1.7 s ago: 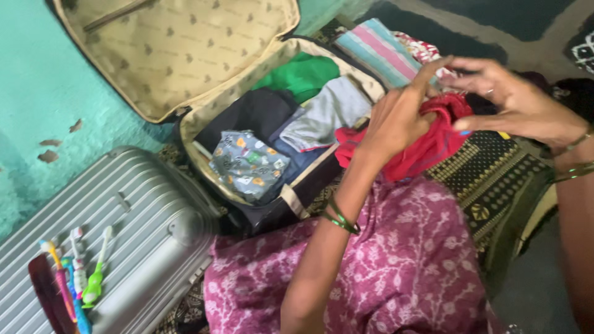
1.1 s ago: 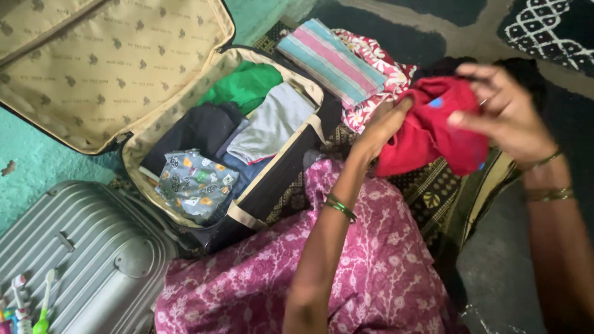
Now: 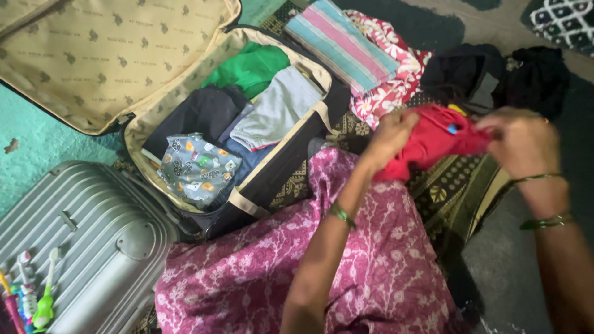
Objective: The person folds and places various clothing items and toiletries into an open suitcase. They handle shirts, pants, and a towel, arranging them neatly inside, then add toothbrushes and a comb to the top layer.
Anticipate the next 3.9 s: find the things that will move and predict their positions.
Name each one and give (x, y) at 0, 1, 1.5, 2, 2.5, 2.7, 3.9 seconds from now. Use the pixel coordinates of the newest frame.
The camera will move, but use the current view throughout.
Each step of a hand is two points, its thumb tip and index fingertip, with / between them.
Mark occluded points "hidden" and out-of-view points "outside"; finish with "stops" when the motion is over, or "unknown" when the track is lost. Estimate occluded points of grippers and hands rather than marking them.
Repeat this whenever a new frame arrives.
red shorts with blue trim: (432, 139) (387, 128) (304, 154) (224, 180) (287, 172) (291, 159) (358, 180)
left hand: (415, 116)/(419, 123) (366, 133)/(369, 97) (244, 126)/(228, 112) (208, 113)/(186, 121) (178, 151)/(167, 149) (225, 203)/(218, 137) (335, 230)/(304, 177)
right hand: (492, 139)/(477, 128) (417, 109)/(415, 87) (485, 98)/(415, 75) (253, 210)/(244, 158) (301, 110)/(287, 76) (303, 93)/(296, 71) (385, 171)/(369, 157)

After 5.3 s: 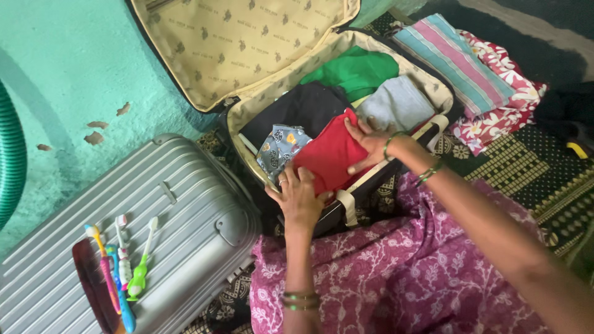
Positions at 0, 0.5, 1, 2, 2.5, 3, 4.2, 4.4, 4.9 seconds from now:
red shorts with blue trim: (329, 156) (327, 161) (334, 151) (340, 154) (346, 149) (324, 160) stops
black shorts with orange trim: hidden hidden outside outside outside (572, 186) (343, 248) (356, 214) (315, 198)
left hand: (326, 197)/(303, 171) (331, 202)/(298, 168) (346, 168)/(327, 149) (356, 180)/(337, 160) (361, 175)/(344, 154) (391, 189)/(355, 144) (340, 185)/(325, 166) (321, 179)/(306, 160) (279, 191)/(282, 172)
right hand: (352, 176)/(347, 120) (344, 185)/(337, 123) (341, 140)/(350, 111) outside outside (491, 169)/(474, 119) (426, 128)/(428, 127) (476, 87)/(465, 85) (436, 83)/(426, 48)

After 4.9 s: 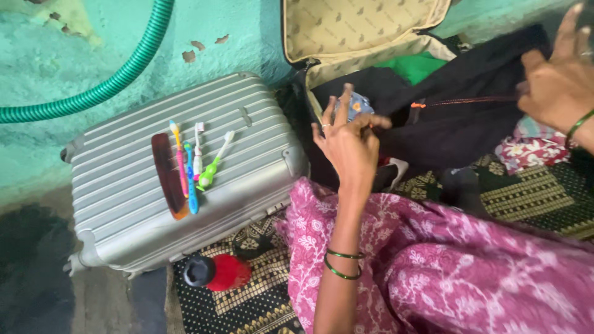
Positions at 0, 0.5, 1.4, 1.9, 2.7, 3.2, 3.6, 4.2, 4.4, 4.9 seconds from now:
black shorts with orange trim: (459, 107) (368, 55) (459, 72) (537, 80) (482, 92) (478, 43) (449, 97) (378, 104) (366, 108) (358, 112)
left hand: (366, 136)/(382, 116) (312, 63)/(301, 42) (332, 43)/(305, 35) (384, 68)/(376, 60) (428, 118)/(389, 72) (469, 68)/(419, 17) (436, 108)/(394, 66) (375, 126)/(353, 98) (377, 142)/(347, 107) (373, 144)/(343, 112)
right hand: (522, 90)/(524, 58) (454, 62)/(424, 51) (514, 24)/(498, 12) (560, 25)/(549, 12) (508, 74)/(502, 65) (507, 82)/(446, 108) (464, 92)/(458, 86) (391, 112)/(397, 90) (372, 123)/(383, 99) (365, 124)/(378, 98)

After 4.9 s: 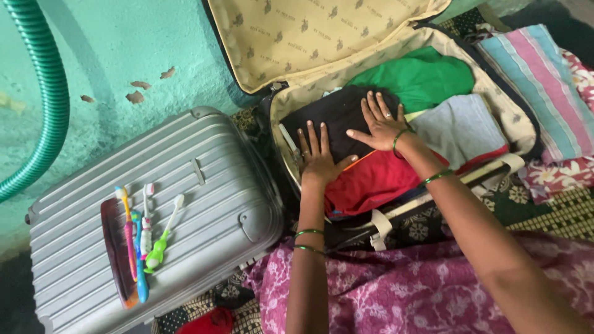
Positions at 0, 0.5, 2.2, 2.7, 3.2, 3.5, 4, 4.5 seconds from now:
black shorts with orange trim: (339, 122) (318, 127) stops
small black garment: hidden hidden outside outside outside (362, 135) (372, 141) (380, 149)
left hand: (359, 161)/(322, 124) (359, 218)/(335, 145) (377, 162)/(351, 127) (376, 162)/(348, 128) (352, 134)/(353, 125) (322, 130)/(343, 127) (338, 147)/(351, 142) (352, 155)/(367, 152)
right hand: (350, 134)/(365, 99) (413, 200)/(396, 131) outside unknown

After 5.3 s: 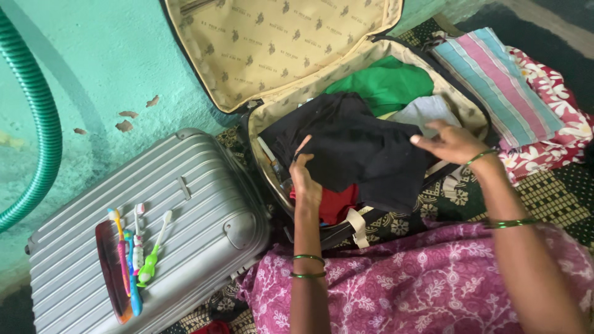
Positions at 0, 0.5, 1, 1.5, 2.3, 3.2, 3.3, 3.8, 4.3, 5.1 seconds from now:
small black garment: (371, 158) (395, 148) (439, 144) (423, 128) (489, 36) (399, 103) stops
left hand: (310, 157)/(311, 137) (363, 146)/(347, 93) (401, 149)/(449, 104) (410, 102)/(386, 93) (352, 180)/(318, 144) (355, 181)/(319, 142) (356, 180)/(320, 142) (354, 179)/(319, 142) (353, 168)/(333, 142) (376, 171)/(357, 145)
right hand: (418, 143)/(430, 124) (413, 126)/(405, 113) (469, 91)/(468, 84) (407, 148)/(407, 134) (472, 54)/(473, 46) (358, 127)/(381, 94) (357, 126)/(380, 95) (374, 158)/(389, 122) (382, 160)/(394, 129) (593, 199)/outside

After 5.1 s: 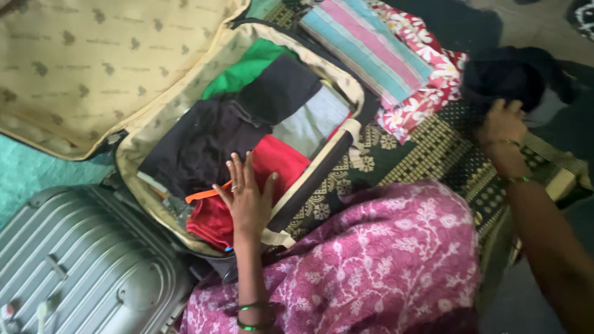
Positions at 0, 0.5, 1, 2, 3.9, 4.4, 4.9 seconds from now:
brown shorts with yellow trim: (497, 104) (480, 108) (425, 123) (235, 193) hidden hidden (245, 219)
left hand: (275, 175)/(247, 152) (274, 178)/(245, 156) (248, 175)/(246, 160) (217, 211)/(197, 181) unknown

